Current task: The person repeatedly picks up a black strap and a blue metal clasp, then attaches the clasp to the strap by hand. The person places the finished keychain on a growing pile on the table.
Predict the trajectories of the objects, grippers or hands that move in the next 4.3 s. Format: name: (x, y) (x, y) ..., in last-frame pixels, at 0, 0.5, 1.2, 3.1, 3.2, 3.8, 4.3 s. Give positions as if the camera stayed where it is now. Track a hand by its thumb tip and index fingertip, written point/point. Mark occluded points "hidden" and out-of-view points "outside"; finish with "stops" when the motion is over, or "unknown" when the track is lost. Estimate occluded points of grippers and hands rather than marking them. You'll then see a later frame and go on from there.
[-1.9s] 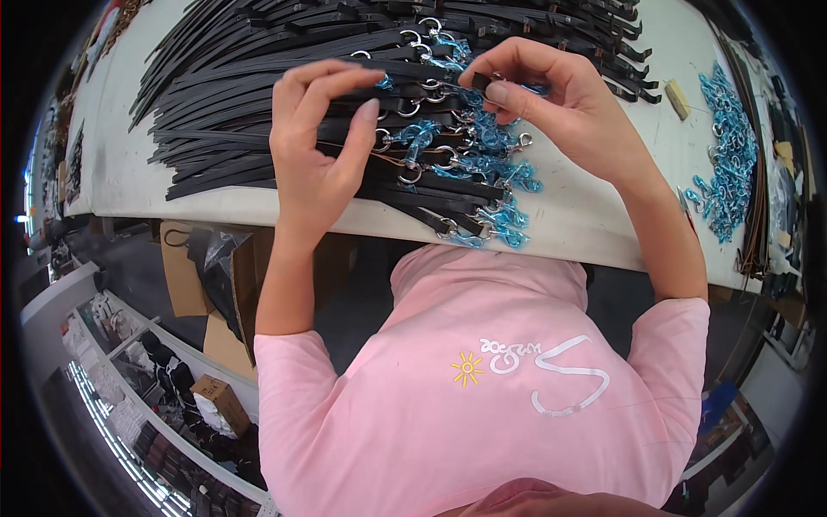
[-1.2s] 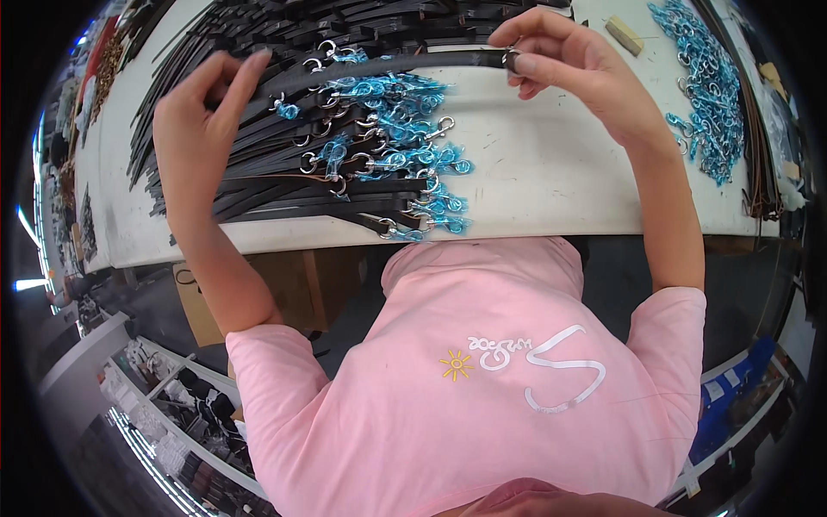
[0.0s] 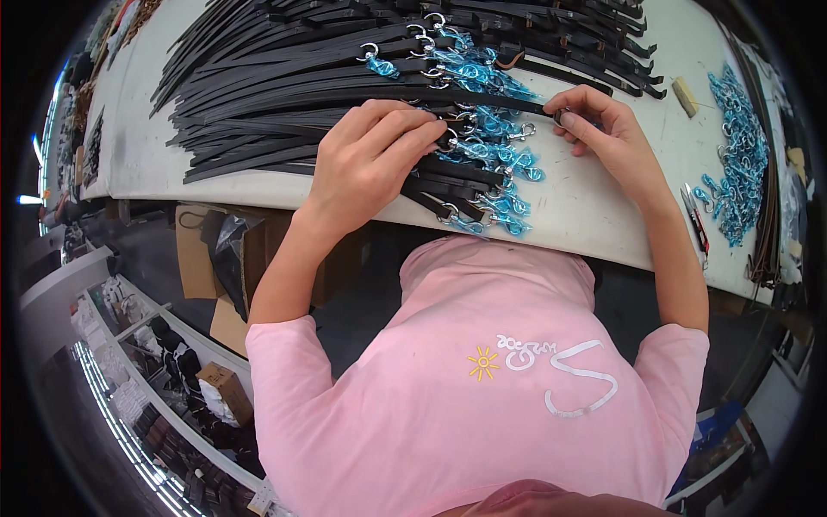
black leather strap: (368, 93) (361, 84) (411, 88) (351, 77) (350, 80) (377, 68) (394, 71)
blue metal clasp: (563, 118) (568, 125) (582, 113) hidden hidden (590, 132) (596, 130)
left hand: (423, 144)/(439, 125) (426, 141)/(443, 122) (553, 119)/(575, 90) (572, 144)/(590, 105) (575, 146)/(594, 107) (527, 114)/(542, 87) (532, 107)/(538, 85)
right hand: (563, 117)/(548, 111) (570, 117)/(558, 114) (589, 105)/(575, 97) (578, 127)/(563, 124) (578, 128)/(562, 123) (572, 111)/(559, 119) (566, 101)/(554, 112)

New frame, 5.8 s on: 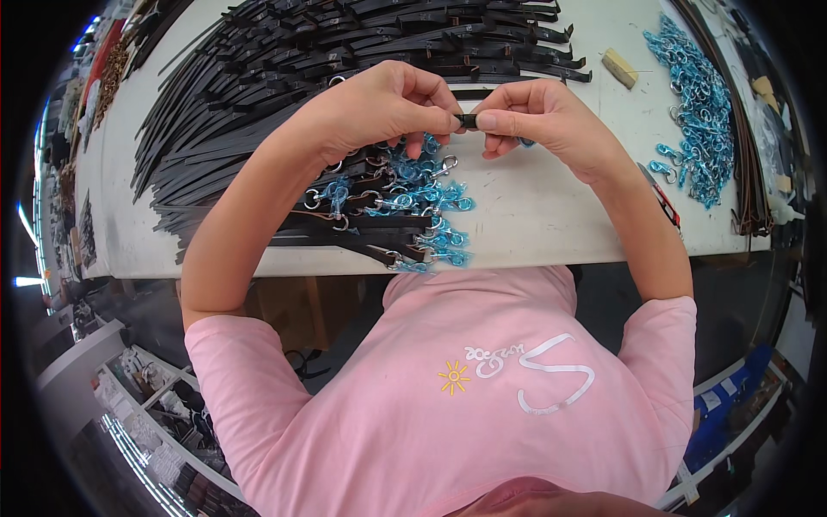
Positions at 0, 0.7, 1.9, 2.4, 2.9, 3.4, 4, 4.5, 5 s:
black leather strap: (271, 158) (266, 164) (273, 165) (274, 170) (262, 154) (262, 152) (306, 144) stops
left hand: (460, 123)/(453, 130) (460, 117)/(452, 129) (479, 115)/(464, 134) (474, 121)/(459, 137) (458, 129)/(452, 134) (460, 124)/(453, 130) (451, 132)/(451, 106) stops

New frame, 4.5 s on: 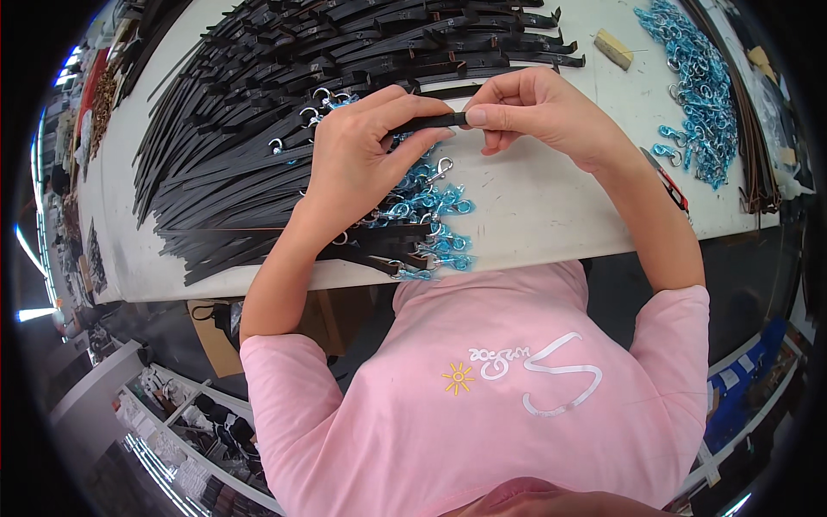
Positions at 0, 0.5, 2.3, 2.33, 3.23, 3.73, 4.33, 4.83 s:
black leather strap: (297, 165) (298, 165) (357, 155) stops
blue metal clasp: (517, 132) hidden (560, 145) (559, 145) (558, 144) (551, 146) (554, 139) (550, 139)
left hand: (443, 137)/(441, 111) (442, 137)/(438, 112) (498, 158)/(502, 138) (495, 157)/(499, 139) (485, 146)/(491, 147) (494, 147)/(492, 154) (504, 146)/(495, 147) (504, 148)/(492, 152)
right hand: (467, 119)/(468, 127) (463, 120)/(466, 130) (527, 156)/(527, 157) (527, 156)/(526, 157) (523, 153)/(520, 152) (522, 151)/(519, 151) (521, 144)/(520, 147) (526, 145)/(522, 148)

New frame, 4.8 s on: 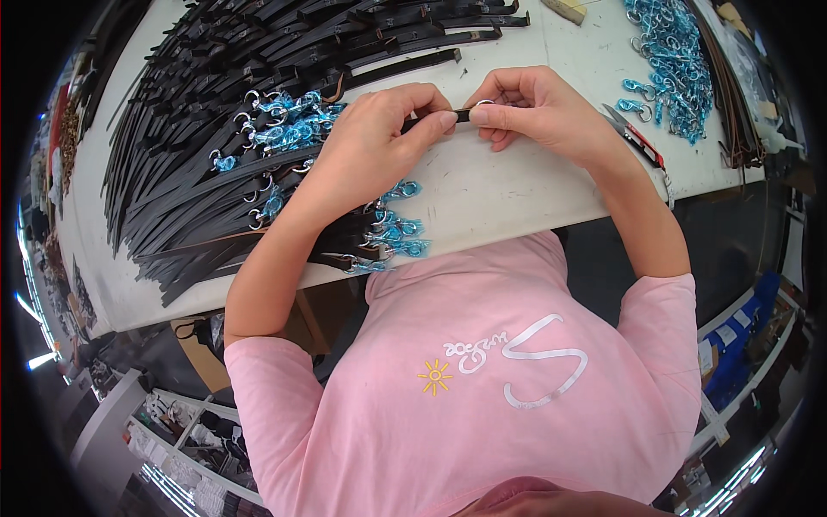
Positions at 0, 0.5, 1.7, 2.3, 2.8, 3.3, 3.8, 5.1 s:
black leather strap: (295, 156) (290, 155) (277, 163) (283, 166) (278, 162) (257, 180) (255, 176) (288, 164)
blue metal clasp: (499, 105) (501, 102) (483, 118) (487, 105) (479, 107) hidden hidden (493, 123)
left hand: (448, 120)/(438, 127) (455, 111)/(445, 128) (423, 108)/(413, 122) (421, 107)/(412, 121) (423, 100)/(413, 114) (440, 122)/(429, 124) (428, 123)/(421, 124) (433, 114)/(424, 115)
right hand: (472, 114)/(470, 118) (474, 112)/(474, 116) (446, 104)/(466, 120) (452, 119)/(461, 115) (461, 95)/(458, 111) (462, 116)/(478, 121) (452, 120)/(460, 128) (461, 107)/(450, 109)

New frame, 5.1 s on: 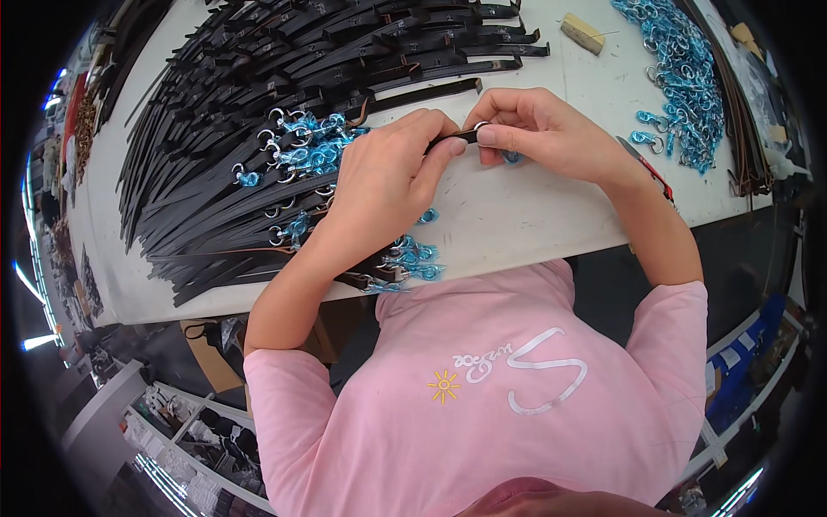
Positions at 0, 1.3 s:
black leather strap: (310, 185) (235, 190)
blue metal clasp: (509, 154) (355, 144)
left hand: (453, 143)/(443, 142) (193, 192)/(191, 202)
right hand: (479, 138)/(469, 138) (404, 109)/(390, 103)

